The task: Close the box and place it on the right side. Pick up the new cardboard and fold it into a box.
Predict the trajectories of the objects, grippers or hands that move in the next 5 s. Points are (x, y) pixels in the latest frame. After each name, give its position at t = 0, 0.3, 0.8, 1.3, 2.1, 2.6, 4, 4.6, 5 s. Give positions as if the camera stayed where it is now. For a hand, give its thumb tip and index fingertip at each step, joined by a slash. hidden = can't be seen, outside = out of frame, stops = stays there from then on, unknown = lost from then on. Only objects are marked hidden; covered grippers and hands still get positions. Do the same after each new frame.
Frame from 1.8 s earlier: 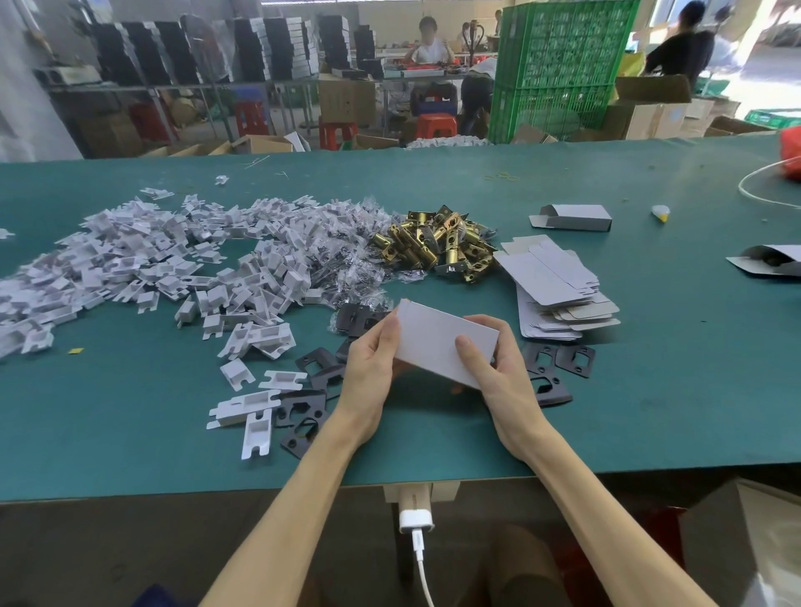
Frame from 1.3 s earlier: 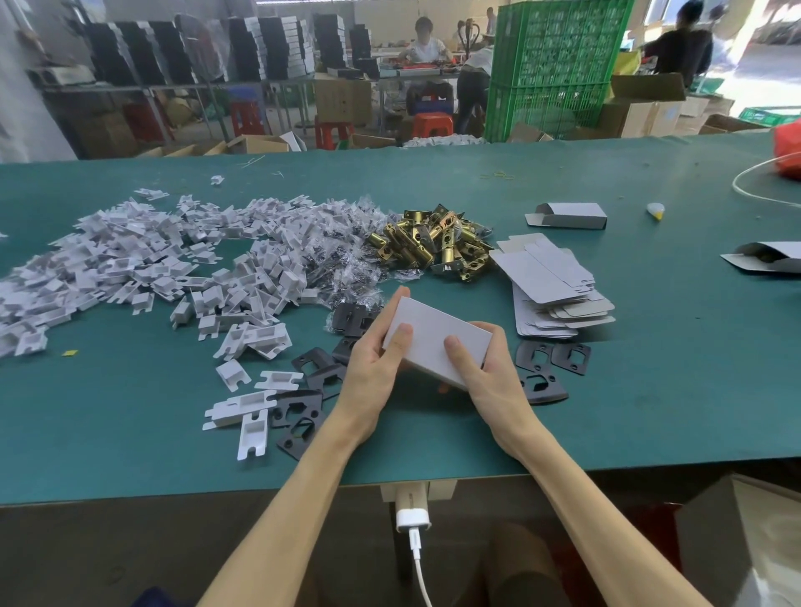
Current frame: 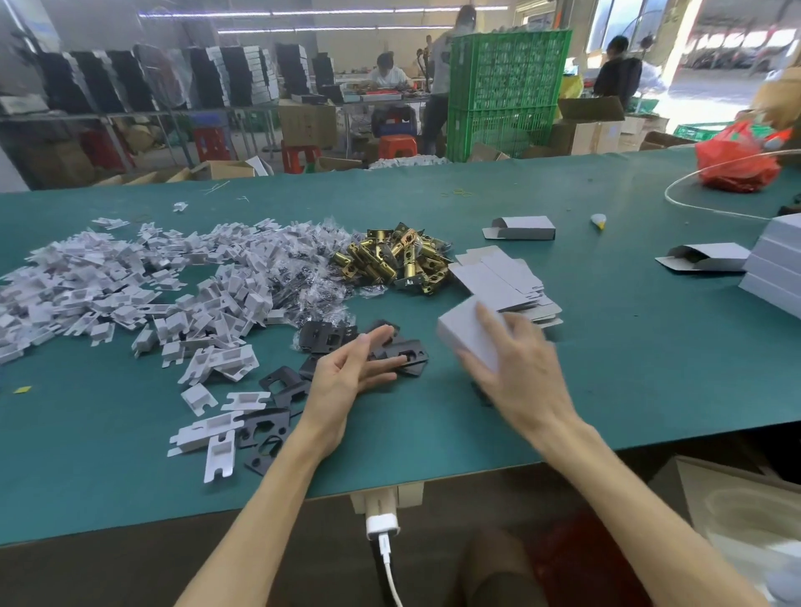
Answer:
white cardboard box: (473, 332) (585, 352) (612, 343) stops
white folding cardboard box: (493, 279) (493, 279) (493, 279) (494, 276) (377, 332) (363, 350) (361, 342) (374, 355) (373, 356)
left hand: (366, 336)/(388, 330) (378, 346)/(403, 345) (381, 348)/(406, 351) (377, 348)/(402, 350) (350, 322)/(376, 327) (378, 358)/(379, 315) (385, 355)/(391, 329) (370, 344)/(374, 337) (354, 342)/(362, 336)
right hand: (462, 350)/(482, 303) (568, 358)/(597, 332) (603, 358)/(581, 309) (477, 320)/(498, 280) (428, 355)/(428, 338) (416, 360)/(415, 342) (404, 359)/(398, 346) (414, 345)/(400, 346) (405, 363)/(393, 357)

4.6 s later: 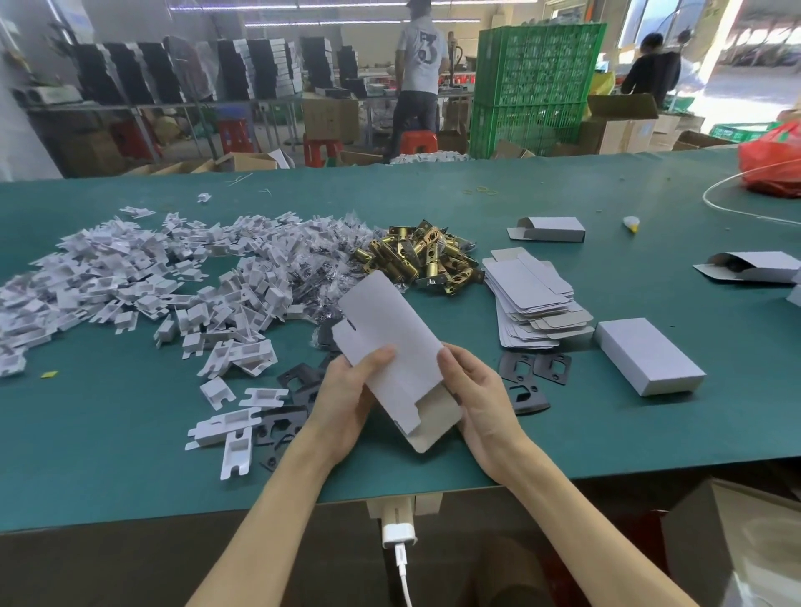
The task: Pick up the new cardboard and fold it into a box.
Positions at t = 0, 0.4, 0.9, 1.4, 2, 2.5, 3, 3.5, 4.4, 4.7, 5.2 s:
white folding cardboard box: (396, 357) (394, 358) (408, 369) (413, 369) (424, 383) (427, 390) (430, 395) (423, 396) (401, 337) (426, 349) (418, 352)
left hand: (392, 345)/(396, 338) (375, 342)/(383, 336) (389, 350)/(391, 335) (393, 342)/(382, 320) (398, 349)/(398, 327) (399, 353)/(402, 323) (405, 357)/(402, 333) (399, 347)/(393, 337) (364, 341)/(358, 311) (388, 347)/(389, 321) (354, 333)/(358, 318)
right hand: (438, 349)/(423, 349) (427, 366)/(415, 360) (431, 351)/(418, 341) (431, 342)/(429, 312) (432, 348)/(433, 328) (429, 352)/(426, 337) (429, 352)/(426, 342) (427, 343)/(434, 338) (481, 326)/(443, 352) (471, 332)/(453, 354) (436, 357)/(432, 355)

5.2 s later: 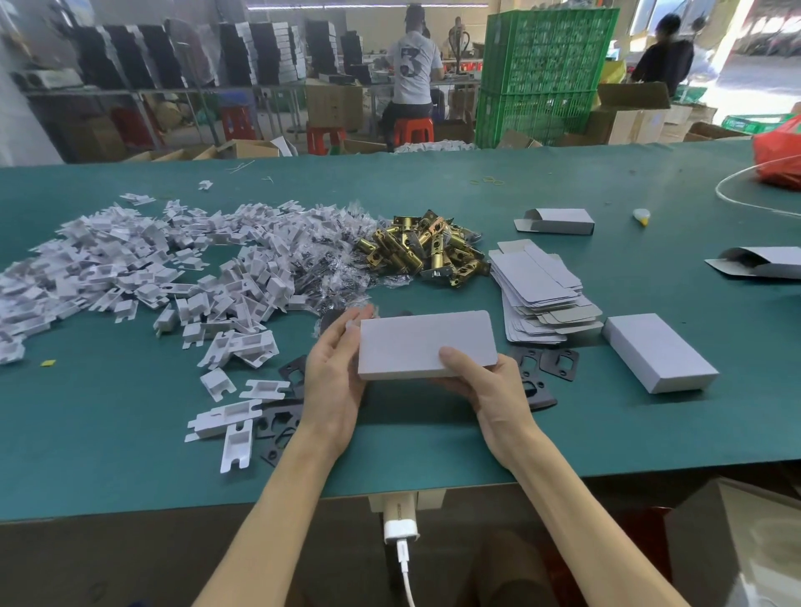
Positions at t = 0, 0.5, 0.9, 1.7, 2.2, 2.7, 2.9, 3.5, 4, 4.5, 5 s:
white folding cardboard box: (423, 345) (425, 347) (421, 348) (422, 351) (428, 349) (427, 349) (428, 349) (432, 345) (418, 329) (364, 316) (378, 316)
left hand: (358, 325)/(361, 310) (358, 324)/(365, 306) (354, 323)/(362, 301) (354, 326)/(364, 309) (360, 326)/(367, 306) (389, 349)/(373, 307) (385, 345)/(368, 306) (386, 338)/(394, 322) (408, 339)/(404, 332) (349, 317)/(360, 324) (361, 318)/(370, 331)
right hand: (442, 351)/(438, 349) (449, 344)/(438, 349) (446, 349)/(434, 356) (442, 348)/(434, 352) (449, 346)/(448, 343) (440, 343)/(440, 347) (444, 344)/(436, 349) (395, 388)/(424, 319) (415, 366)/(423, 340) (433, 339)/(435, 317) (428, 255)/(445, 248)

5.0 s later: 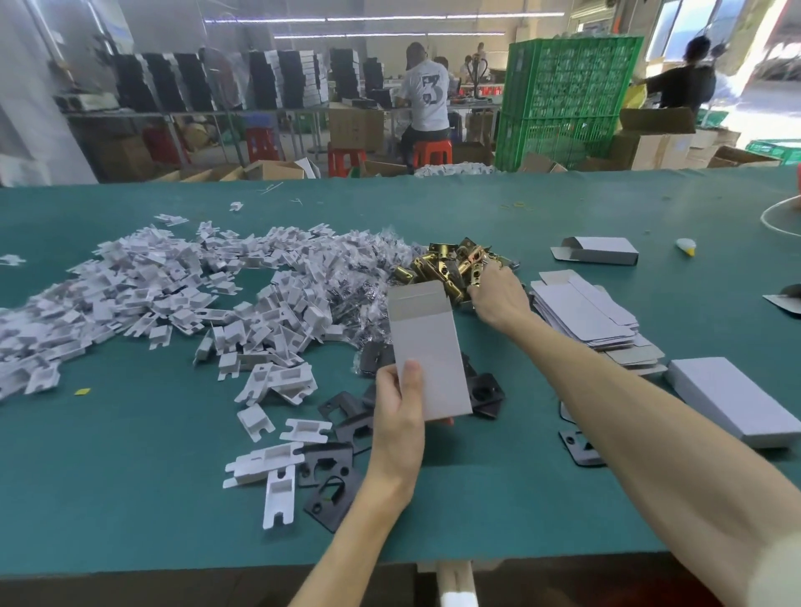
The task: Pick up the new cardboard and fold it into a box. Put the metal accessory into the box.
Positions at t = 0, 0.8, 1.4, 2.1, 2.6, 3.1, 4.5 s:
white folding cardboard box: (428, 355) (435, 357) (468, 384) (466, 394) (471, 396) (435, 374) (455, 393)
brass door latch: hidden (478, 293) (485, 286) (465, 327) hidden hidden hidden
left hand: (412, 359)/(418, 370) (441, 374)/(423, 369) (470, 400)/(447, 372) (477, 402)/(460, 372) (479, 410)/(466, 379) (436, 375)/(433, 365) (420, 364)/(440, 371)
right hand: (470, 286)/(487, 279) (462, 325)/(482, 304) (466, 306)/(492, 289) (446, 343)/(475, 307) (438, 360)/(461, 364) (485, 294)/(474, 286) (505, 371)/(514, 365)

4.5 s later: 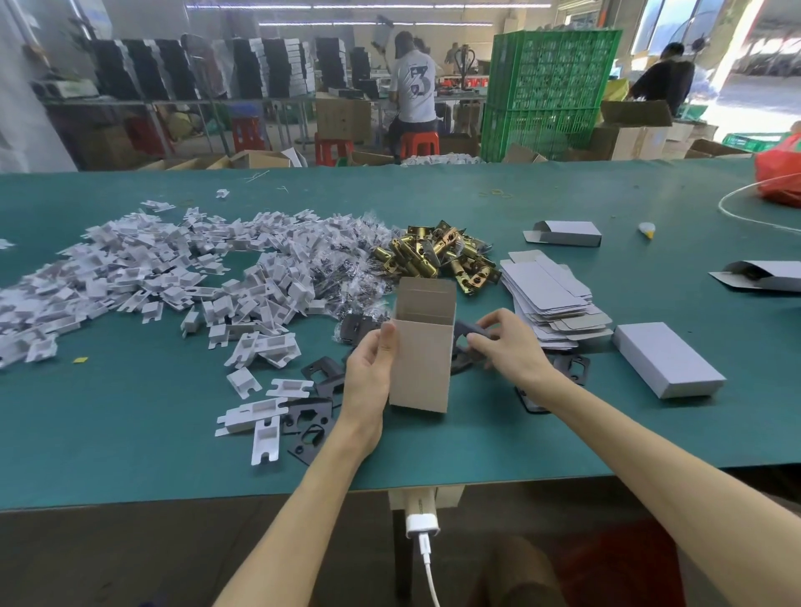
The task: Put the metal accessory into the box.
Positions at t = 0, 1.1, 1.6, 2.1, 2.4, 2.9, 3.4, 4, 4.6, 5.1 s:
white folding cardboard box: (422, 350) hidden hidden (413, 356) (408, 339) (411, 340) (411, 340) (413, 344) (408, 337) (416, 340)
white plastic insert: (289, 388) (289, 388) (279, 389) (341, 290) (364, 278) (402, 259) (407, 264) hidden hidden hidden
left hand: (390, 324)/(410, 334) (367, 321)/(386, 337) unknown
right hand: (469, 335)/(478, 330) (323, 311)/(326, 286) (322, 377)/(300, 387) (348, 290)/(328, 280) (418, 240)/(399, 242) (418, 259)/(394, 247) (397, 275)/(397, 251) (402, 288)/(391, 287) (460, 287)/(455, 282) (470, 335)/(472, 332)

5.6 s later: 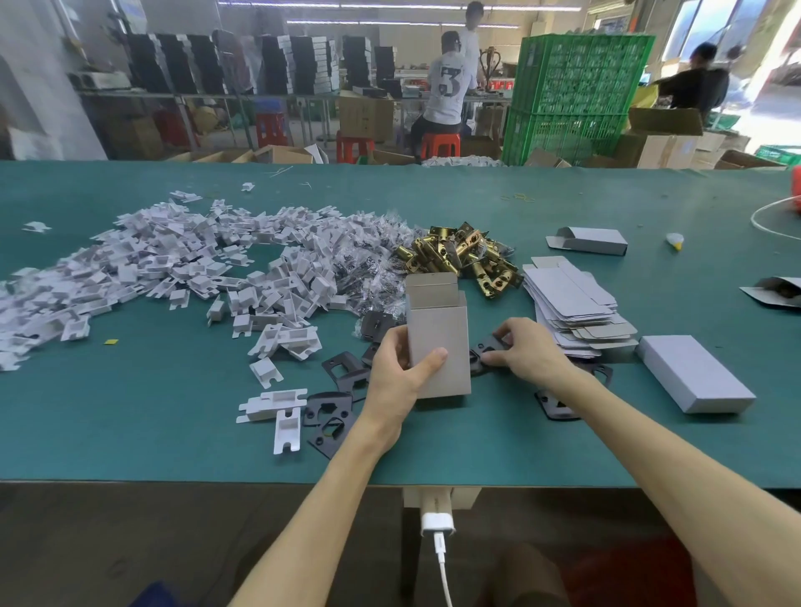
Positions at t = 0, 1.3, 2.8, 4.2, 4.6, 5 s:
white folding cardboard box: (438, 340) (440, 349) (443, 366) hidden (445, 323) (441, 339)
black metal plate: (492, 347) (433, 301) hidden hidden hidden hidden
small clear bag of screws: hidden hidden hidden hidden (347, 298) (409, 261)
right hand: (482, 358)/(499, 337) (448, 289)/(426, 285) (371, 271)/(361, 272) (373, 304)/(371, 288) (364, 291)/(354, 290) (412, 254)/(411, 241)

